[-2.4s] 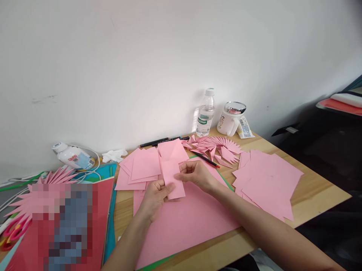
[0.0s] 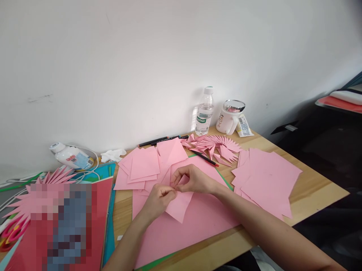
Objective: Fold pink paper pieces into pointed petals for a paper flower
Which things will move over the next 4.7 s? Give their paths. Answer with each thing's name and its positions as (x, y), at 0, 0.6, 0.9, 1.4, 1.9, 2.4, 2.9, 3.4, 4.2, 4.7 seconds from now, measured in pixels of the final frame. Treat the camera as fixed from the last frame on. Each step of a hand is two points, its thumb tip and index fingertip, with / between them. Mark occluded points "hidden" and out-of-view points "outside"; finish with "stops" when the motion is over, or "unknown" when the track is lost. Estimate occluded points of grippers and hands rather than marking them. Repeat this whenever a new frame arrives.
folded pink paper square: (180, 202) (178, 196) (177, 192) (179, 186) (179, 177) (172, 172) (175, 173) (172, 175) (162, 171) (160, 167)
left hand: (176, 193)/(163, 198) (173, 190)/(160, 195) (171, 186)/(161, 193) (171, 186)/(169, 196) (172, 178)/(169, 167) (166, 175)/(166, 168) (180, 187)/(171, 168) (170, 181)/(172, 173) (161, 172)/(162, 165) (160, 171)/(160, 161)
right hand: (178, 190)/(174, 186) (179, 170)/(177, 170) (176, 178)/(177, 175) (180, 170)/(181, 163) (181, 163)/(183, 158) (179, 175)/(176, 148) (178, 179)/(172, 154) (186, 172)/(174, 151) (180, 170)/(172, 171) (171, 184)/(169, 182)

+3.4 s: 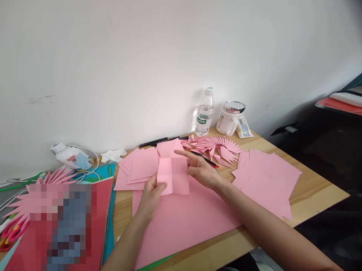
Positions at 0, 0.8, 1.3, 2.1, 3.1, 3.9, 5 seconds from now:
folded pink paper square: (173, 175) (162, 172) (160, 168) (166, 168) (168, 168) stops
left hand: (170, 182)/(172, 173) (161, 173)/(162, 166) (160, 172)/(160, 162) (169, 178)/(167, 177) (170, 180)/(168, 174) (171, 182)/(168, 175) (168, 179)/(169, 177)
right hand: (186, 173)/(174, 152) (180, 171)/(172, 172) (171, 185)/(169, 183) (170, 182)/(176, 156) (169, 187)/(173, 179) stops

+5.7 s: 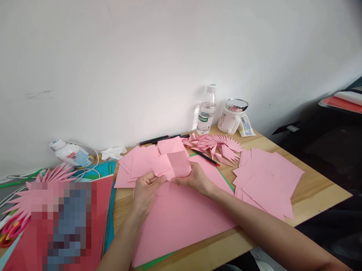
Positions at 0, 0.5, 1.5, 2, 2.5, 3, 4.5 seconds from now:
folded pink paper square: (170, 166) (170, 165) (169, 166) (166, 166) (159, 164) (165, 163) (170, 159)
left hand: (168, 176)/(168, 177) (166, 174)/(166, 179) (172, 178)/(169, 180) (164, 174)/(162, 170) (159, 169)/(159, 171) (165, 173)/(166, 165) (169, 176)/(164, 163)
right hand: (172, 183)/(176, 174) (174, 181)/(174, 171) (177, 181)/(174, 167) (177, 172)/(182, 171) (176, 171)/(177, 171) (172, 182)/(172, 178) (175, 172)/(181, 168)

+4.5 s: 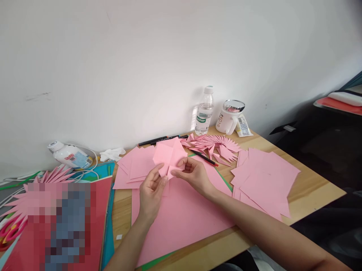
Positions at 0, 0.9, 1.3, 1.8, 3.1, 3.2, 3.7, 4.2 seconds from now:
folded pink paper square: (169, 160) (172, 162) (176, 164) (177, 162) (174, 164) (174, 164) (173, 165) (167, 163)
left hand: (168, 177)/(163, 164) (170, 179)/(162, 163) (171, 179)/(159, 162) (176, 180)/(174, 178) (173, 178)/(173, 181) (174, 179)/(173, 183) (177, 184)/(175, 181) (173, 180)/(173, 178)
right hand: (174, 173)/(180, 169) (175, 170)/(182, 150) (175, 170)/(175, 161) (176, 168)/(176, 162) (173, 173)/(176, 162) (173, 174)/(176, 162) (173, 175)/(175, 161) (172, 180)/(173, 167)

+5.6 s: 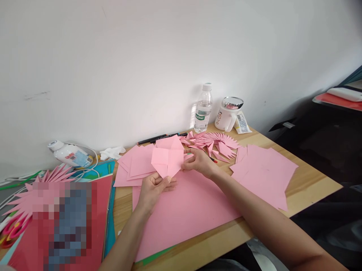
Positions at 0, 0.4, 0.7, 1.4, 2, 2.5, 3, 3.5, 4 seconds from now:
folded pink paper square: (167, 162) (171, 164) (176, 165) (160, 169) (162, 172) (165, 167) (170, 166) (174, 171) (174, 171)
left hand: (173, 177)/(172, 176) (175, 180)/(173, 181) (172, 176)/(169, 186) (157, 166)/(160, 163) (159, 166)/(163, 163) (173, 180)/(169, 161) (176, 179)/(173, 168) (166, 170)/(170, 171) (171, 174)/(170, 179)
right hand: (181, 168)/(179, 156) (188, 144)/(188, 144) (182, 156)/(184, 147) (178, 167)/(179, 146) (169, 185)/(169, 183) (172, 175)/(173, 179) (176, 169)/(171, 168) stops

